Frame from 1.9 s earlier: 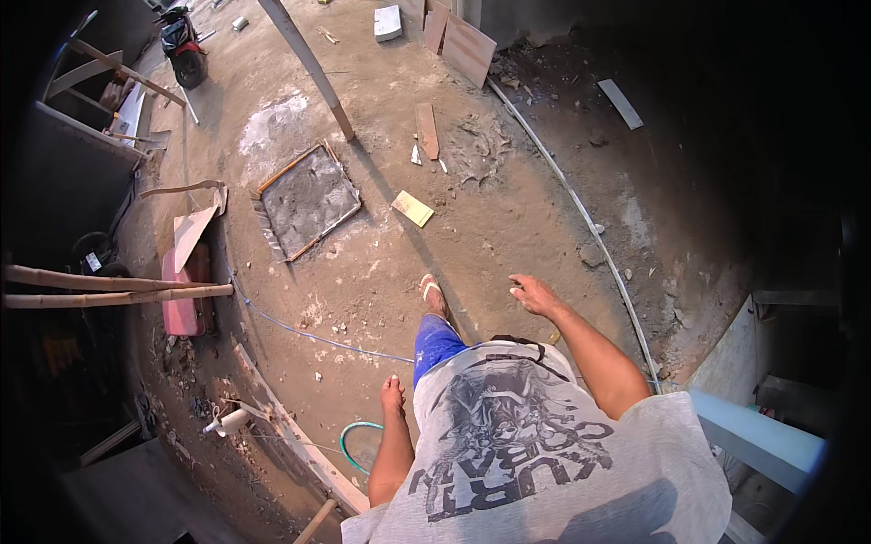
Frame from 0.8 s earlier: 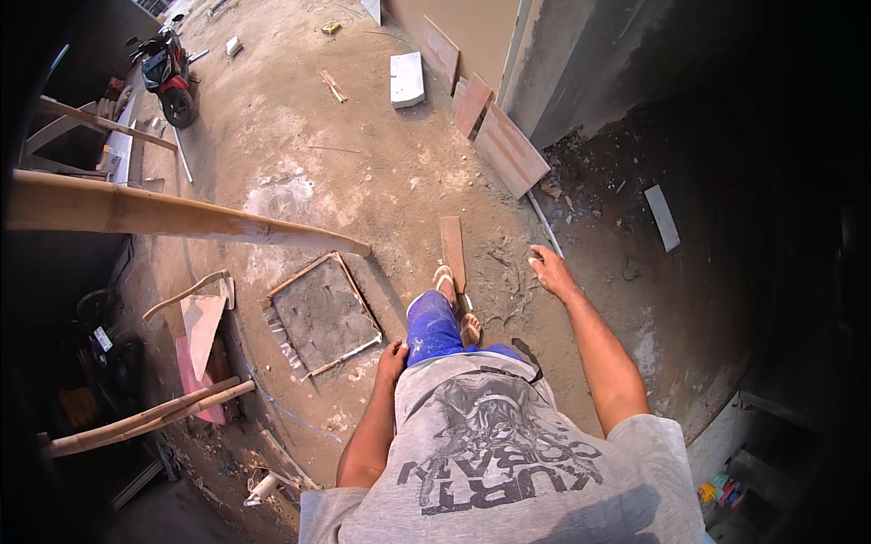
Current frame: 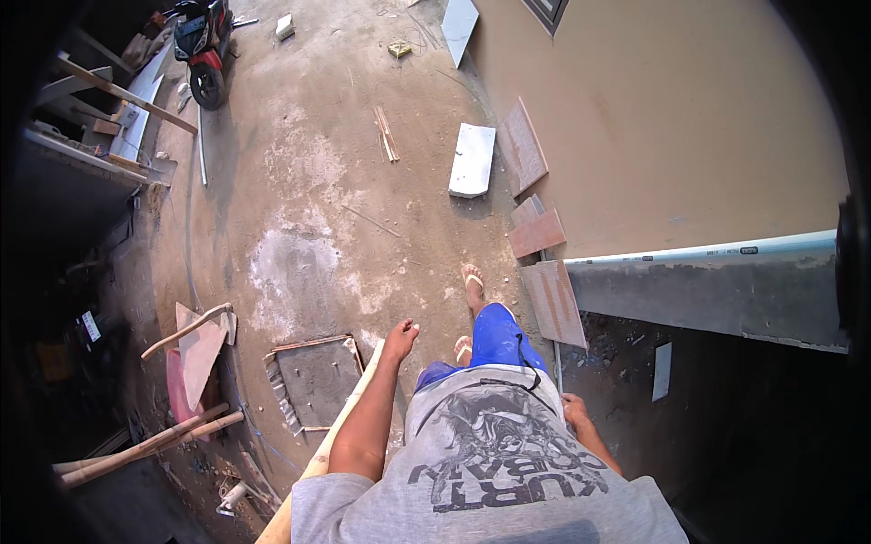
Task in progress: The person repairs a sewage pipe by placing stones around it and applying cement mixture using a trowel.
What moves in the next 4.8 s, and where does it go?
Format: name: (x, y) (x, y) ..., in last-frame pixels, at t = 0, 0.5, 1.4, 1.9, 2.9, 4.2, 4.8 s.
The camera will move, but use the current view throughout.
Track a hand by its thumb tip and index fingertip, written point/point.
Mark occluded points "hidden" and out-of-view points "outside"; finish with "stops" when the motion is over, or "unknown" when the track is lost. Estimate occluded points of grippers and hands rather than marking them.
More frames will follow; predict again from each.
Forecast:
left hand: (418, 329)/(410, 323) (366, 266)/(363, 271) (293, 107)/(294, 115) (318, 73)/(321, 81) (290, 4)/(289, 11) outside outside
right hand: (558, 400)/(562, 395) (505, 166)/(509, 162) (459, 114)/(469, 120) (397, 13)/(407, 16) outside/(378, 0) outside outside

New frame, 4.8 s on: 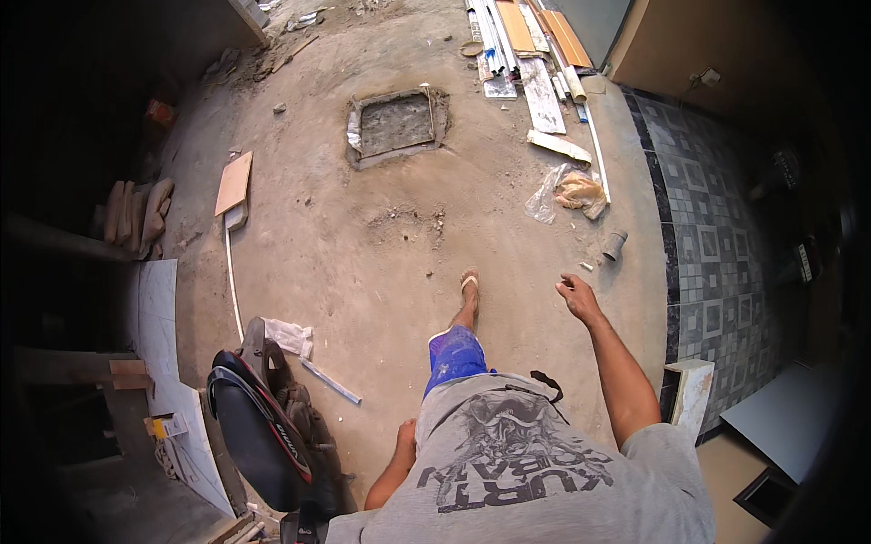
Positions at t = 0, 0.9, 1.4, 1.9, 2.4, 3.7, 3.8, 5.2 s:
left hand: (421, 418)/(423, 420) (424, 117)/(419, 127) (415, 120)/(409, 132) (399, 1)/(395, 7) (389, 12)/(386, 20) outside outside outside
right hand: (559, 286)/(564, 276) (547, 163)/(552, 168) (532, 61)/(538, 66) (495, 39)/(499, 47) outside outside outside outside

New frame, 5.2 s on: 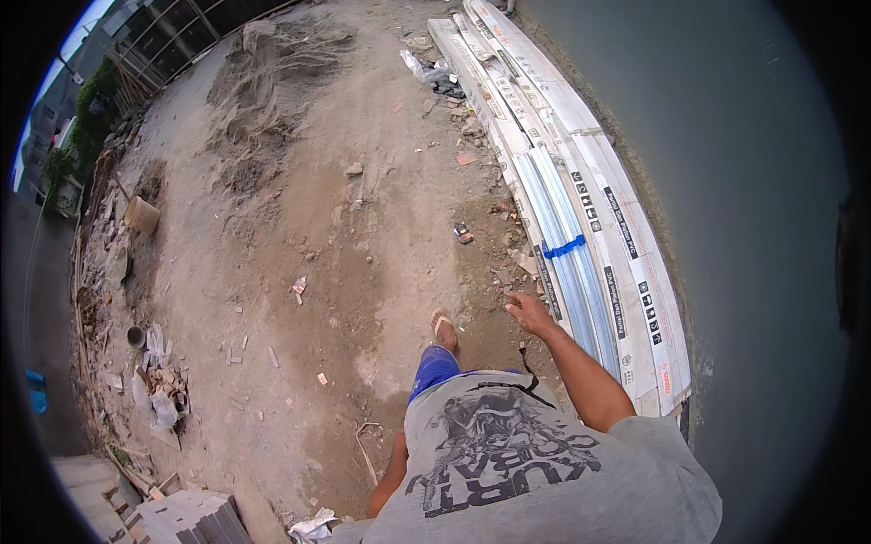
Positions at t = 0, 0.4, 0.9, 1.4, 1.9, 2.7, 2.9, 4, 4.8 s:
left hand: (414, 423)/(412, 424) (361, 229)/(358, 232) (374, 188)/(374, 197) (371, 113)/(368, 123) (376, 33)/(375, 41) (359, 15)/(358, 21) outside outside outside
right hand: (509, 308)/(511, 297) (569, 366)/(563, 365) (466, 100)/(470, 101) (492, 109)/(494, 114) (478, 61)/(482, 65) (439, 9)/(442, 12) (441, 5)/(442, 9) outside outside

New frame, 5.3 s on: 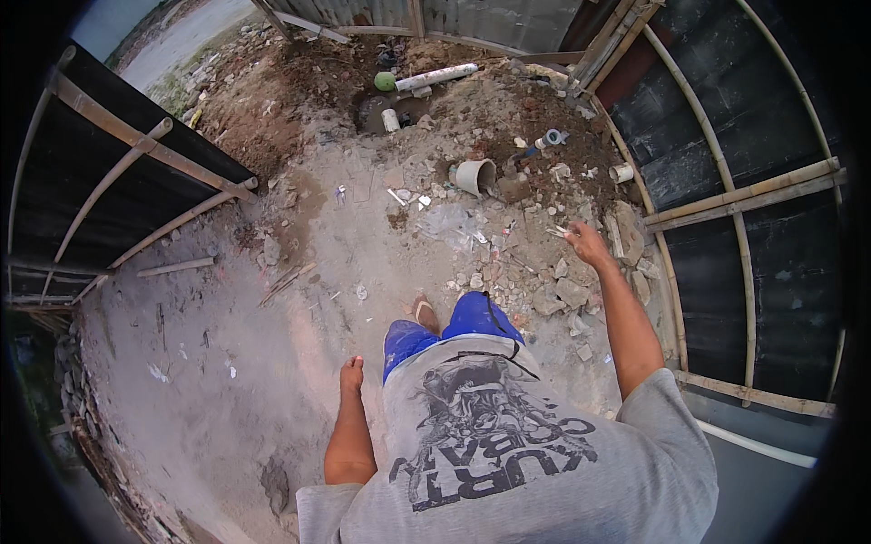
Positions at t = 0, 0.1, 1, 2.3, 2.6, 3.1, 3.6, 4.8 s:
hoe with blue and grey pipe handle: (528, 154) (528, 154) (522, 163) (452, 216) (437, 224) hidden hidden hidden
left hand: (357, 357)/(354, 358) (351, 336)/(348, 337) (320, 271)/(319, 276) (242, 186)/(243, 194) (247, 156)/(249, 163) (260, 177)/(259, 188) (261, 123)/(262, 132) (261, 115)/(260, 124)
right hand: (563, 233)/(568, 222) (567, 222)/(572, 211) (542, 158)/(552, 159) (477, 210)/(489, 215) (419, 211)/(434, 213) (388, 175)/(402, 173) (384, 190)/(395, 192) (383, 186)/(394, 188)

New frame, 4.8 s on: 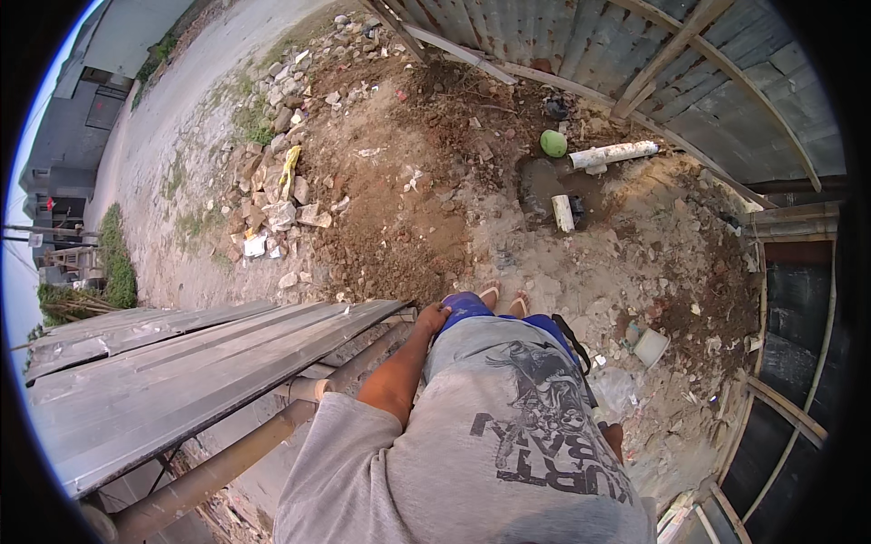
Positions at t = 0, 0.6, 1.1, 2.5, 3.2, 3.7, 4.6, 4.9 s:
hoe with blue and grey pipe handle: hidden (577, 383) (578, 388) (570, 372) (567, 363) (573, 383) (581, 411) (581, 411)
left hand: (452, 308)/(443, 306) (455, 299)/(450, 296) (440, 311)/(436, 308) (436, 275)/(429, 284) (434, 273)/(428, 277) (419, 287)/(420, 279) (448, 279)/(447, 274) (476, 280)/(475, 275)
right hand: (596, 429)/(604, 432) (588, 425)/(596, 423) (593, 434)/(602, 431) (581, 407)/(580, 407) (569, 388)/(567, 387) (589, 429)/(589, 428) (537, 443)/(546, 445) (480, 451)/(487, 454)

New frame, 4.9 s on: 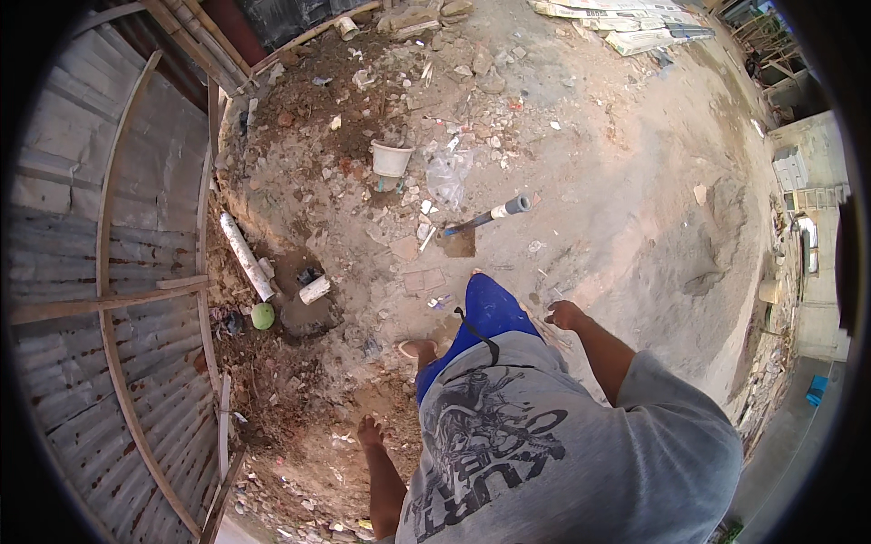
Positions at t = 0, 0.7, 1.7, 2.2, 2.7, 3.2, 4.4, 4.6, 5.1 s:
hoe with blue and grey pipe handle: (478, 220) (465, 209) (423, 84) (428, 53) (417, 52) (415, 52) (413, 44) stops
flat tan stone chunk: (482, 61) (482, 61) (482, 61) (482, 61) (476, 71) (490, 77) (529, 58) (557, 73) hidden
left hand: (369, 415)/(368, 411) (465, 174)/(471, 177) (440, 61)/(440, 67) (434, 23)/(420, 32) (404, 4)/(395, 25) (401, 2)/(393, 23) (420, 9)/(417, 26) (466, 86)/(460, 104) (486, 393)/(491, 393)
right hand: (544, 324)/(547, 309) (600, 248)/(601, 238) (550, 94)/(552, 95) (483, 69)/(485, 69) (473, 59)/(478, 60) (490, 68)/(504, 64) (542, 64)/(537, 49) (563, 77)/(564, 61) (533, 123)/(533, 113)

